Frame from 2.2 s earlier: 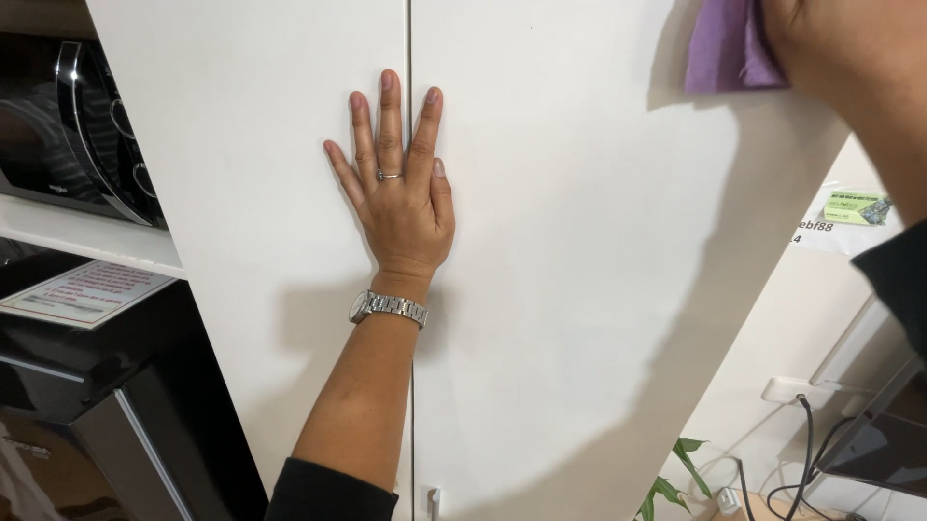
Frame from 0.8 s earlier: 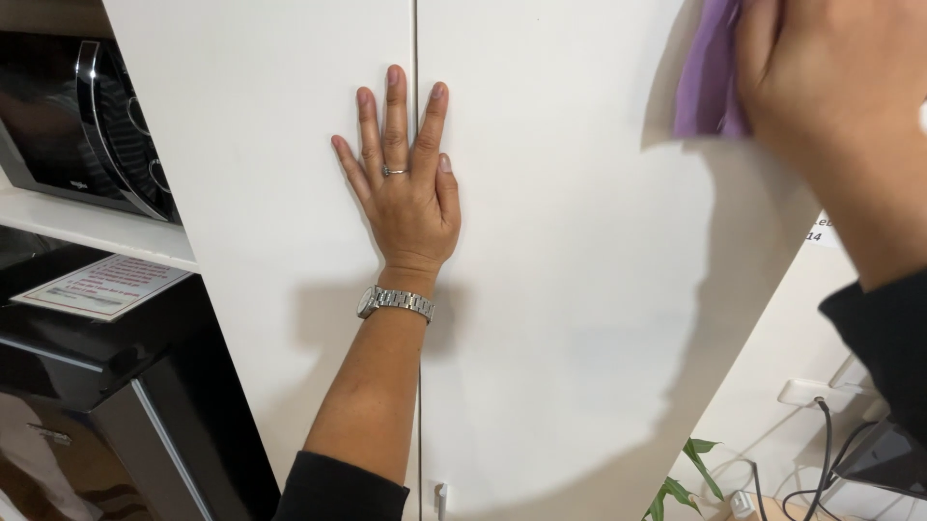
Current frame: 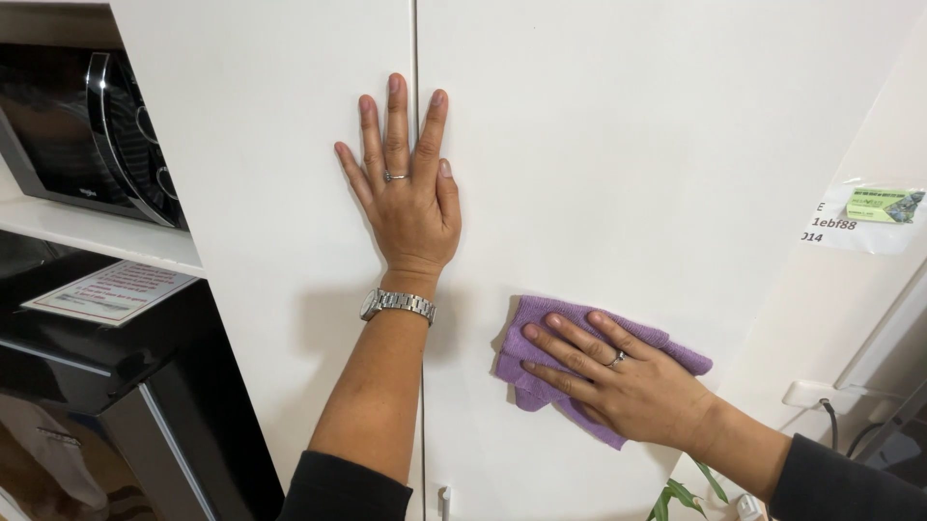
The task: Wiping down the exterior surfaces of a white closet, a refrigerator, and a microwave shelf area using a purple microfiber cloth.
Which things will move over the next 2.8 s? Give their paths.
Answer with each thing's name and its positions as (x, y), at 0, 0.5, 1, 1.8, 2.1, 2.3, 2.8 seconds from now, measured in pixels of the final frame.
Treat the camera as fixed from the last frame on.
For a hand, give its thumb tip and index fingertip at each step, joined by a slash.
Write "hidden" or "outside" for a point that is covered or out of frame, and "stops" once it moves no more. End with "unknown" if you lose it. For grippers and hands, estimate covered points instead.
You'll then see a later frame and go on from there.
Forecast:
purple microfiber cloth: (587, 362) (698, 76) (603, 154) (714, 162) (682, 180) (662, 192) (596, 177)
right hand: (577, 388)/(526, 359) (701, 69)/(724, 43) (547, 201)/(523, 127) (665, 200)/(652, 129) unknown

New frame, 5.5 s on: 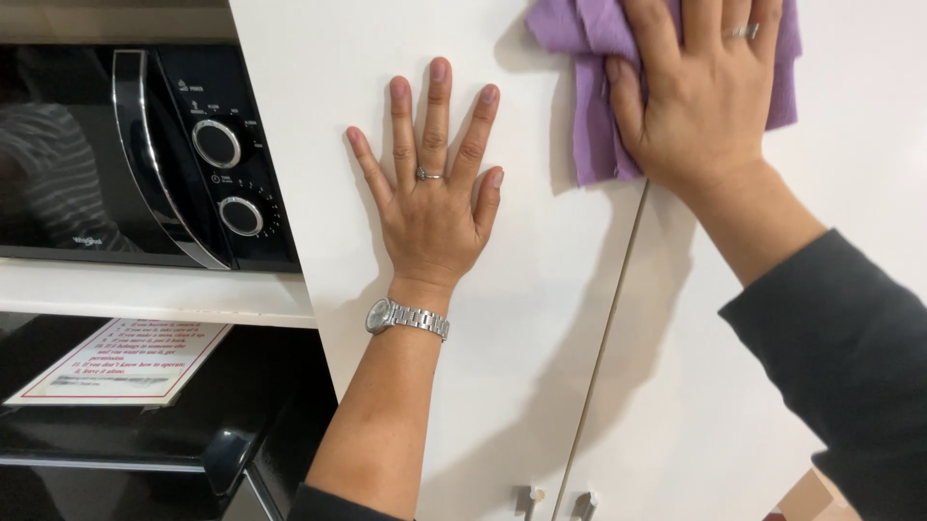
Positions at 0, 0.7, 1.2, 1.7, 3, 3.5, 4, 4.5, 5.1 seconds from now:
purple microfiber cloth: (652, 61) (567, 295) (672, 182) hidden (895, 250) (881, 264) (617, 197) (766, 240) (430, 242)
left hand: (501, 161)/(491, 90) (504, 158)/(493, 88) (502, 161)/(493, 88) (506, 161)/(493, 85) outside outside (661, 184)/(613, 129) (827, 261)/(825, 198) (445, 218)/(367, 213)
right hand: (609, 53)/outside (545, 324)/(510, 291) (639, 220)/(621, 163) unknown

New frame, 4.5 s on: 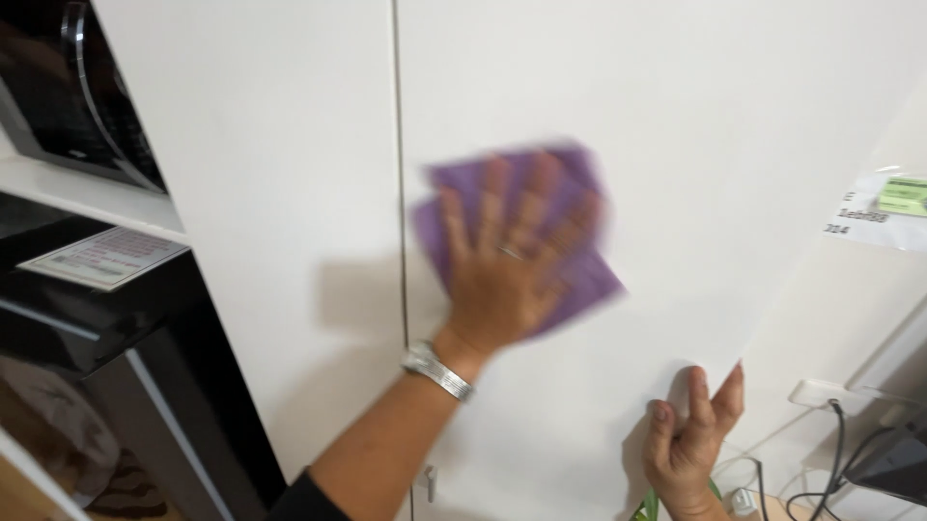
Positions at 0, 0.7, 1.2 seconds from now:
purple microfiber cloth: (514, 234) (249, 190) (316, 116)
left hand: (577, 269)/(579, 200) (253, 168)/(191, 153) (355, 91)/(294, 46)

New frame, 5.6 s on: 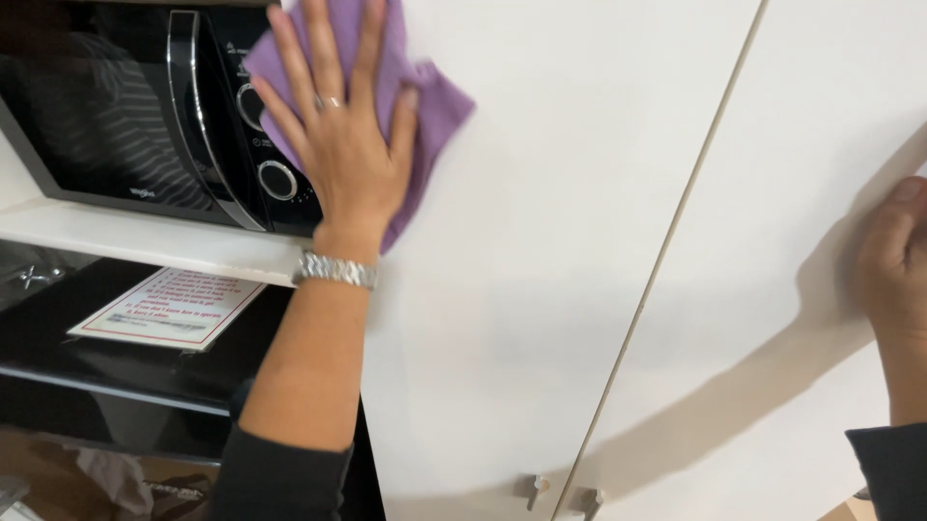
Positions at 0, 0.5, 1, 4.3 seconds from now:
purple microfiber cloth: (362, 109) (397, 248) (604, 32) (430, 339)
left hand: (418, 90)/(378, 18) (442, 249)/(430, 193) (686, 13)/outside (463, 348)/(442, 303)

